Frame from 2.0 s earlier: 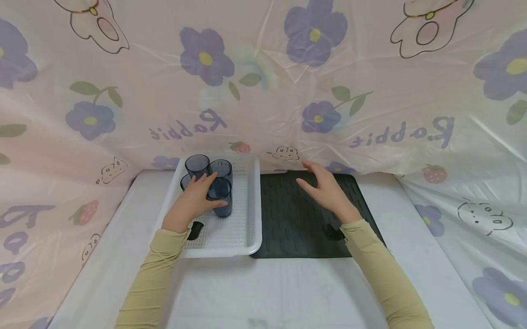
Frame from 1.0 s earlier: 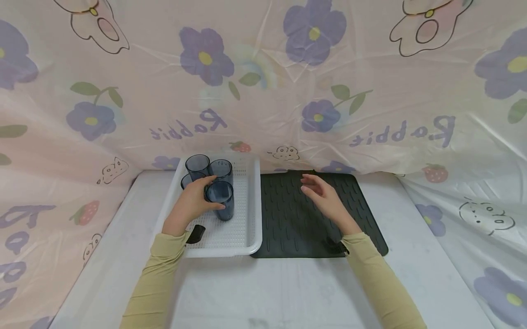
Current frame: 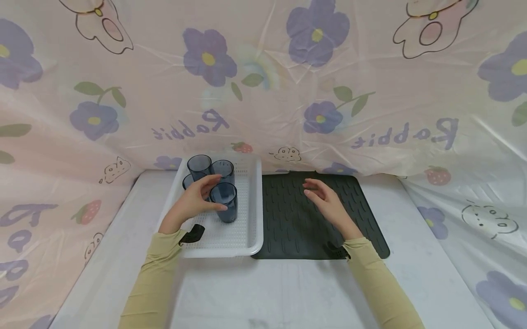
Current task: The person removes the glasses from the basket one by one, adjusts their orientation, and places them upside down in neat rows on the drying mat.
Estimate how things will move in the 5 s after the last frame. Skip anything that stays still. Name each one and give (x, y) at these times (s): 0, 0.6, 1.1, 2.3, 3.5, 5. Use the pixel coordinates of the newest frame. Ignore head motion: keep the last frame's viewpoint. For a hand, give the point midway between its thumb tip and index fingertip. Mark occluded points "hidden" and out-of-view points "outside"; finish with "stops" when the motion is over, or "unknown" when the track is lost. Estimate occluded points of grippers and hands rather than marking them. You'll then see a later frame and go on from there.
blue translucent drinking glass: (225, 202) (224, 201) (225, 203) (228, 180) (259, 185) (266, 188)
left hand: (224, 192) (226, 195) (226, 196) (213, 176) (242, 184) (249, 187)
right hand: (308, 186) (310, 186) (310, 186) (298, 190) (286, 189) (284, 187)

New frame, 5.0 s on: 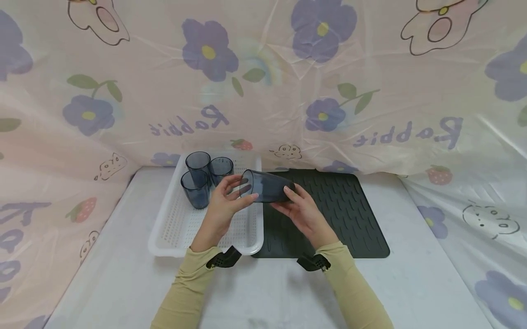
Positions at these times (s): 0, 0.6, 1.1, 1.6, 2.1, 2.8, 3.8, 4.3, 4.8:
blue translucent drinking glass: (267, 186) (279, 183) (296, 180) (315, 181) (326, 187) (346, 188) (362, 188) (363, 191) (363, 192)
left hand: (250, 186) (245, 185) (226, 181) (196, 178) (184, 179) (181, 174) (186, 172) (193, 176) (195, 178)
right hand: (285, 186) (299, 180) (318, 175) (336, 174) (346, 182) (361, 181) (375, 182) stops

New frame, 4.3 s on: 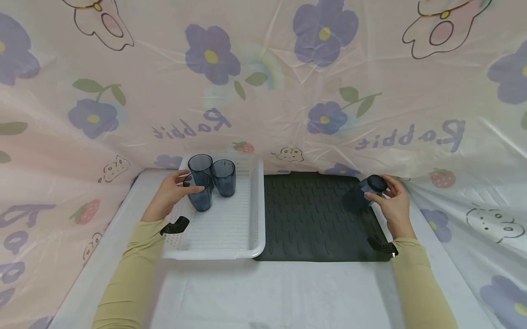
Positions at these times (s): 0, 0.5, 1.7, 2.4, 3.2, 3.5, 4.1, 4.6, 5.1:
blue translucent drinking glass: (198, 193) (198, 192) (197, 195) (201, 201) (199, 202) (200, 204) (205, 206) (211, 199) (220, 190)
left hand: (195, 178) (198, 180) (199, 184) (203, 191) (198, 192) (197, 192) (202, 191) (206, 186) (213, 181)

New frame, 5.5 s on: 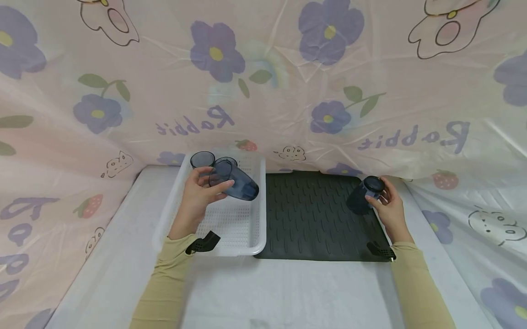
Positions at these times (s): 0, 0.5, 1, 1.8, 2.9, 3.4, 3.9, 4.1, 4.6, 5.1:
blue translucent drinking glass: (235, 181) (244, 181) (254, 180) (269, 181) (281, 184) (286, 185) (292, 186) (293, 187) (297, 190) (297, 190)
left hand: (223, 176) (232, 176) (241, 174) (257, 174) (269, 176) (274, 177) (277, 180) (279, 180) (283, 183) (283, 184)

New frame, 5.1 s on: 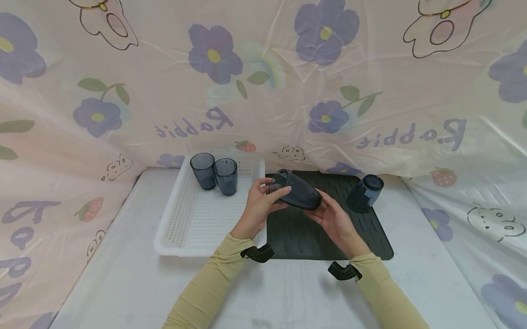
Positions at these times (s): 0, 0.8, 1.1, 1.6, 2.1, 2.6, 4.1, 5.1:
blue translucent drinking glass: (296, 190) (297, 191) (301, 190) (305, 189) (313, 186) (320, 186) (335, 190) (340, 194)
left hand: (282, 184) (281, 186) (282, 188) (280, 184) (271, 182) (257, 181) (218, 176) (207, 176)
right hand: (321, 192) (317, 190) (322, 187) (327, 186) (335, 183) (340, 182) (357, 185) (359, 187)

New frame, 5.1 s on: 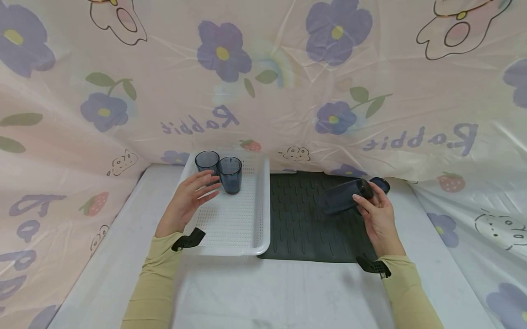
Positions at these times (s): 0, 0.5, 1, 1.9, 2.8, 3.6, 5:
left hand: (212, 174) (208, 172) (202, 168) (194, 160) (196, 156) (205, 155) (208, 162)

